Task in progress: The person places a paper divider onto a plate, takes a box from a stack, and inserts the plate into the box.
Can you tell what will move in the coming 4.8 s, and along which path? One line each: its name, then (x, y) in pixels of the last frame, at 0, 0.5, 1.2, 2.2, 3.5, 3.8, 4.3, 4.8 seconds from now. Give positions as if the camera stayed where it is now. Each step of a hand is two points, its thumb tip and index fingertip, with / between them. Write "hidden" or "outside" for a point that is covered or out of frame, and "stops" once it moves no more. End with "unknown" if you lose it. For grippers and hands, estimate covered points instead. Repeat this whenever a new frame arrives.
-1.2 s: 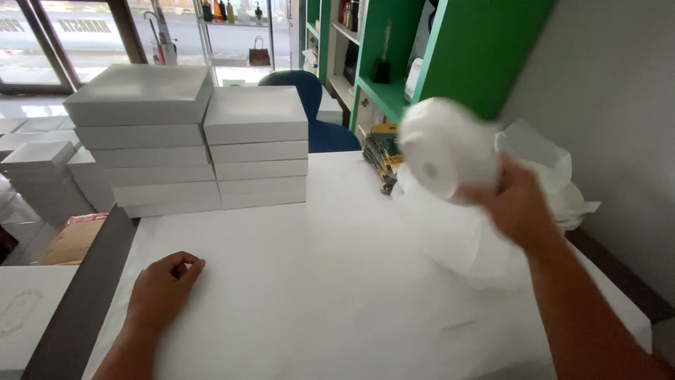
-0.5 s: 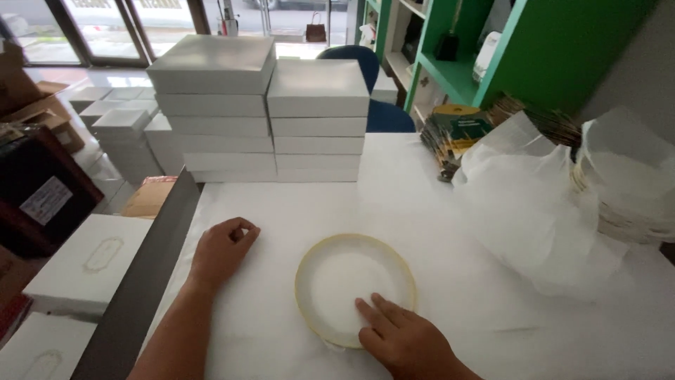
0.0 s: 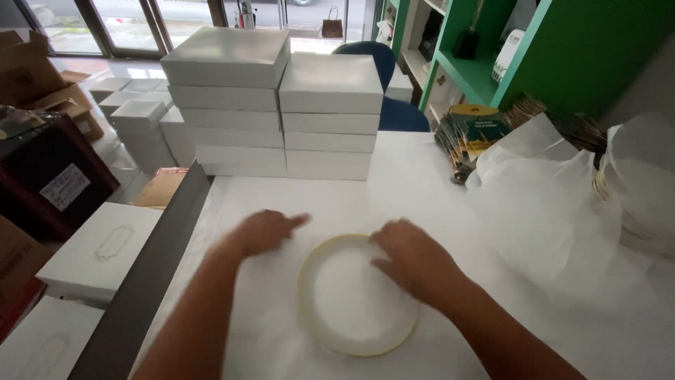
white plate with yellow rim: (359, 294) (361, 294) (375, 281) (413, 191) (406, 200) stops
translucent white paper divider: hidden hidden hidden (370, 276) (356, 240) (361, 280) (362, 289) (368, 297)
left hand: (282, 241)/(296, 219) (329, 237)/(321, 265) (322, 246)/(324, 254) (315, 234)/(322, 240) (306, 263)/(322, 262) (311, 315)/(307, 320) (321, 250)/(298, 237) (313, 248)/(309, 249)
right hand: (376, 260)/(375, 243) (385, 244)/(395, 251) (406, 223)/(409, 250) (462, 201)/(459, 222) (401, 270)/(404, 272) (414, 321)/(410, 321) (396, 250)/(414, 271) (409, 263)/(419, 274)

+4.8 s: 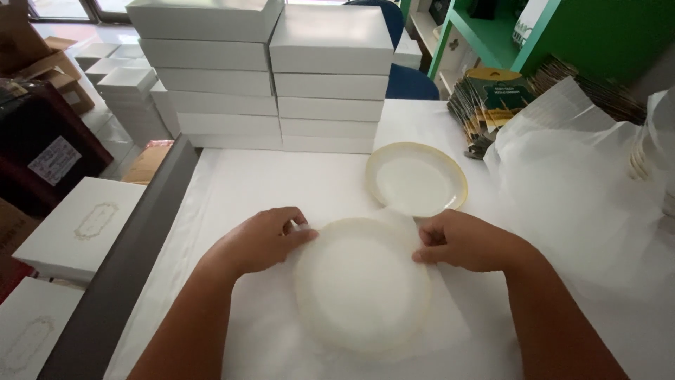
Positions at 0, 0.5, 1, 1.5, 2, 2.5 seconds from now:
white plate with yellow rim: (417, 179) (415, 180) (406, 166) (362, 257) (361, 271) (365, 281)
right hand: (417, 249)/(428, 262) (455, 203)/(462, 191) (462, 178)/(464, 160) (416, 224)/(401, 207) (412, 234)/(398, 218) (414, 253)/(403, 230)

